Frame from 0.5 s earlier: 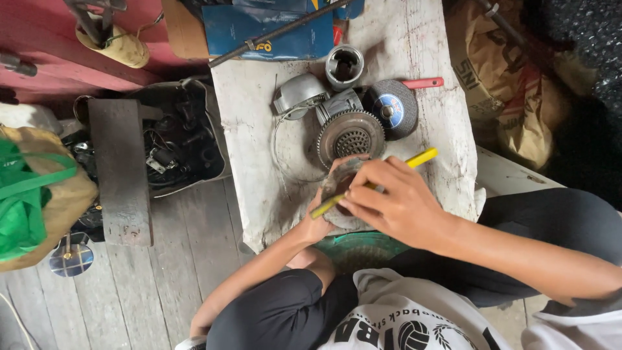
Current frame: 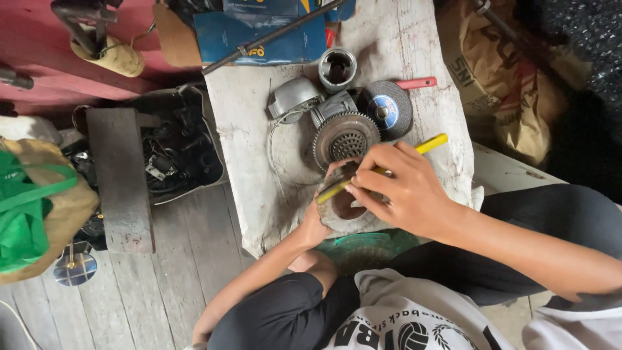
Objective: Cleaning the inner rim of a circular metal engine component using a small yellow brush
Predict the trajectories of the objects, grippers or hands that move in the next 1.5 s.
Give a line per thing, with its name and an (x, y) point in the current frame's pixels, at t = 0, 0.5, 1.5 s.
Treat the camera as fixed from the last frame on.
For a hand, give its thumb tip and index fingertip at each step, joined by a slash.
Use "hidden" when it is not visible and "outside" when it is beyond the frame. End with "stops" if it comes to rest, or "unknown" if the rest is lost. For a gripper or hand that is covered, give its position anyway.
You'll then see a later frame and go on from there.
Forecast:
small yellow brush: (382, 169) (375, 189) (384, 174)
right hand: (352, 185)/(363, 193) (349, 196)/(362, 209) (355, 183)/(364, 192)

